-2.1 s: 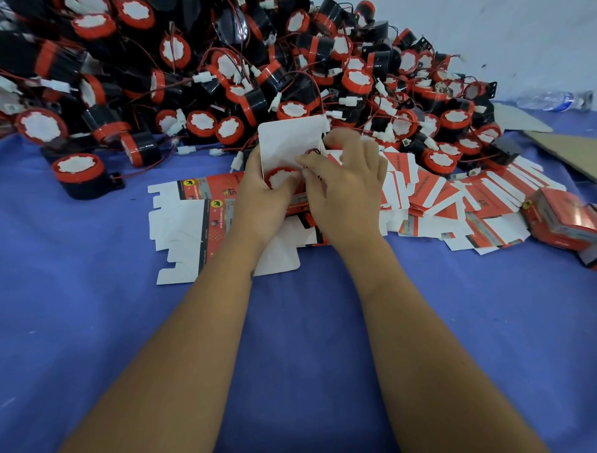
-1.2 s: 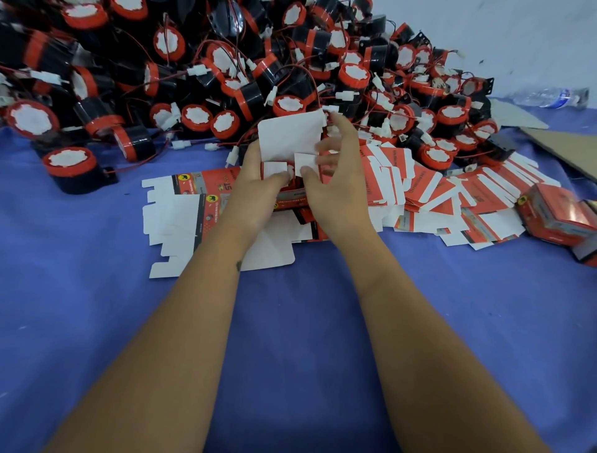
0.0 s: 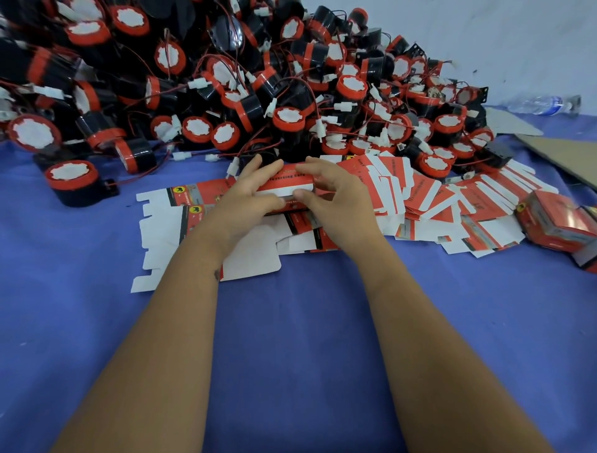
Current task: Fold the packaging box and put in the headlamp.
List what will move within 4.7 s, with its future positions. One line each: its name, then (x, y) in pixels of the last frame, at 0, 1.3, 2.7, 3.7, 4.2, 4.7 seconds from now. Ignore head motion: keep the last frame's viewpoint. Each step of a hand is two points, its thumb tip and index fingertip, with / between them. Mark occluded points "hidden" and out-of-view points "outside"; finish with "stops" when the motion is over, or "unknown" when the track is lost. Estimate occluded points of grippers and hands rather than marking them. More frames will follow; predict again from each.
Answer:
red and white packaging box: (289, 187) (286, 185) (483, 177) (533, 225) stops
red and white packaging box: hidden hidden (328, 183) (315, 186) (303, 180) (302, 148)
left hand: (280, 197)/(283, 158) (286, 200)/(280, 184) (313, 205)/(330, 190) (284, 196)/(279, 173) (264, 176)/(230, 134) (248, 155)/(263, 143)
right hand: (297, 190)/(295, 163) (303, 182)/(300, 179) (478, 175)/(505, 189) (294, 212)/(313, 171) (298, 200)/(324, 145) (329, 170)/(368, 120)

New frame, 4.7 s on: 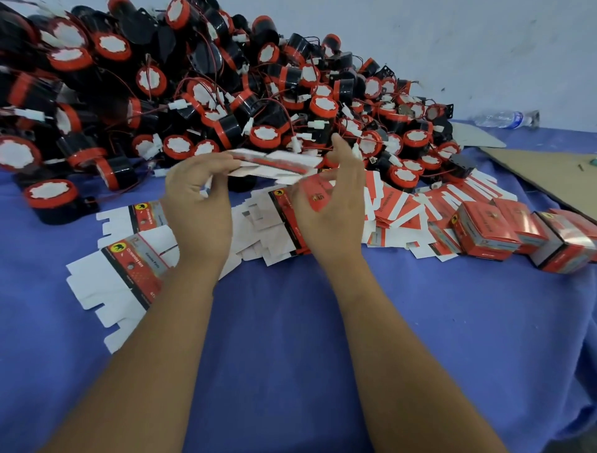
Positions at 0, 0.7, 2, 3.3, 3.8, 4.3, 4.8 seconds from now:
red and white packaging box: (273, 164) (277, 180) (282, 184) (290, 191) (290, 194) (275, 188) (278, 197)
left hand: (223, 171)/(237, 160) (243, 197)/(241, 142) (280, 182)/(259, 161) (270, 183)/(271, 159) (276, 188)/(276, 160) (256, 181)/(256, 155) (263, 193)/(280, 192)
right hand: (300, 184)/(333, 138) (304, 183)/(297, 196) (289, 175)/(291, 165) (300, 172)/(295, 172) (301, 174)/(296, 171) (291, 166)/(279, 157) (283, 193)/(280, 173)

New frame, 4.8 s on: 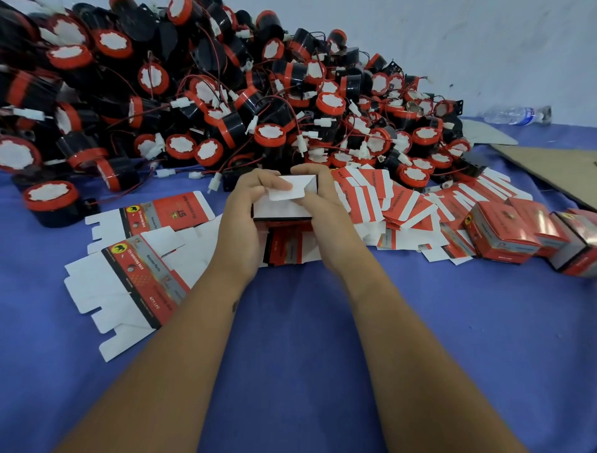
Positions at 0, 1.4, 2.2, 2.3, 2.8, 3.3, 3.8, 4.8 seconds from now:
red and white packaging box: (285, 198) (195, 148) (206, 156) (207, 155) (220, 150) (239, 150) (275, 162) (244, 153)
black and red headlamp: (271, 139) (271, 139) (264, 132) (275, 121) (353, 163) (326, 188) (309, 199) (288, 197)
left hand: (269, 194)/(287, 193) (224, 163)/(183, 167) (226, 165)/(195, 170) (228, 164)/(198, 168) (250, 174)/(202, 164) (251, 162)/(237, 151) (275, 167)/(282, 158) (262, 168)/(234, 155)
right hand: (289, 194)/(286, 173) (295, 203)/(291, 168) (249, 137)/(276, 123) (266, 115)/(283, 118) (351, 166)/(365, 150) (306, 196)/(324, 184) (309, 205)/(308, 163) (305, 200)/(292, 173)

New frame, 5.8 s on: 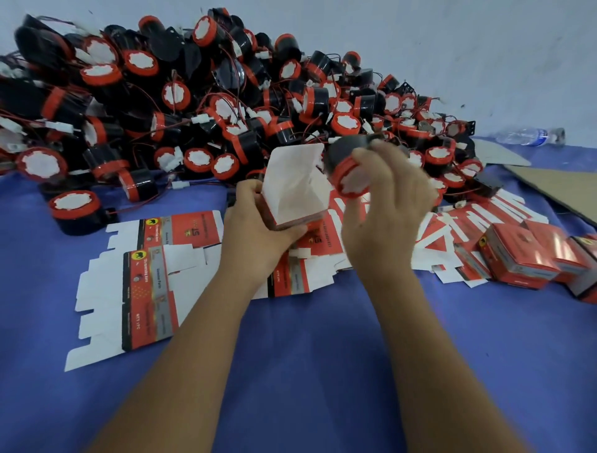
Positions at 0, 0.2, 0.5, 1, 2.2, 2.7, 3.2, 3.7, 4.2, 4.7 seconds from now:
red and white packaging box: (295, 191) (298, 195) (296, 196) (299, 198) (299, 196) (305, 203) (287, 196) (288, 203) (286, 203) (299, 204)
black and red headlamp: (349, 168) (297, 198) (295, 205) (298, 204) (306, 198) (298, 210) (278, 201) (278, 212) (276, 211) (286, 214)
left hand: (310, 224)/(272, 189) (310, 230)/(289, 197) (304, 231)/(287, 200) (304, 225)/(284, 203) (311, 224)/(280, 184) (312, 228)/(293, 186) (296, 211)/(272, 182) (287, 202)/(276, 186) (286, 200)/(274, 186) (297, 203)/(287, 181)
right hand: (360, 185)/(362, 153) (318, 215)/(289, 188) (304, 214)/(294, 197) (287, 214)/(306, 217) (321, 182)/(310, 195) (316, 199)/(328, 234) (343, 186)/(368, 147) (334, 182)/(348, 144) (333, 201)/(315, 203) (315, 201)/(318, 185)

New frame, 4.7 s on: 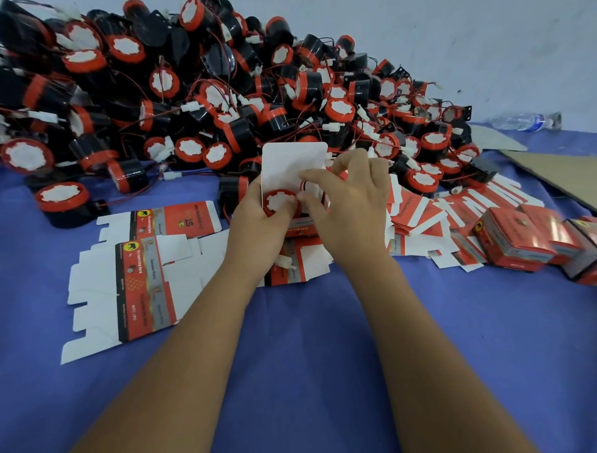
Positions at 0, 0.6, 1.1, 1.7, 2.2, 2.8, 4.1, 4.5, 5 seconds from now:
red and white packaging box: (293, 191) (290, 192) (294, 196) (298, 215) (292, 210) (294, 212) (296, 210) (294, 210) (384, 174)
left hand: (291, 191)/(280, 168) (280, 185)/(283, 175) (282, 194)/(280, 166) (265, 203)/(282, 193) (280, 212)/(279, 182) (276, 202)/(283, 184) (276, 205)/(286, 189) (283, 218)/(290, 199) (295, 206)/(312, 182)
right hand: (309, 188)/(312, 171) (306, 192)/(304, 194) (313, 192)/(307, 154) (333, 210)/(308, 195) (314, 211)/(305, 188) (311, 200)/(305, 186) (316, 202)/(309, 195) (308, 213)/(317, 217) (359, 193)/(392, 168)

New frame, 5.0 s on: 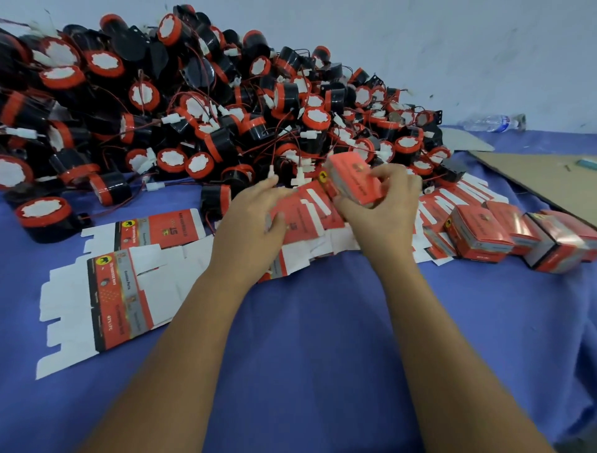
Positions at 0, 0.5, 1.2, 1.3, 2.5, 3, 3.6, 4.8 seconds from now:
red and white packaging box: (353, 180) (462, 215) (459, 231) stops
red and white packaging box: (291, 232) (291, 232) (287, 217) (293, 218) (275, 178) (213, 146) (248, 205) (273, 205)
left hand: (276, 212)/(292, 188) (251, 211)/(252, 197) (263, 225)/(264, 206) (289, 242)/(284, 212) (310, 237)/(264, 144) (265, 174)/(199, 141) (220, 168)/(255, 183) (271, 196)/(273, 170)
right hand: (336, 197)/(365, 173) (442, 209)/(486, 192) (290, 214)/(329, 191) (310, 208)/(332, 188) (284, 193)/(274, 182) (299, 178)/(312, 140) (272, 194)/(272, 165) (291, 191)/(292, 178)

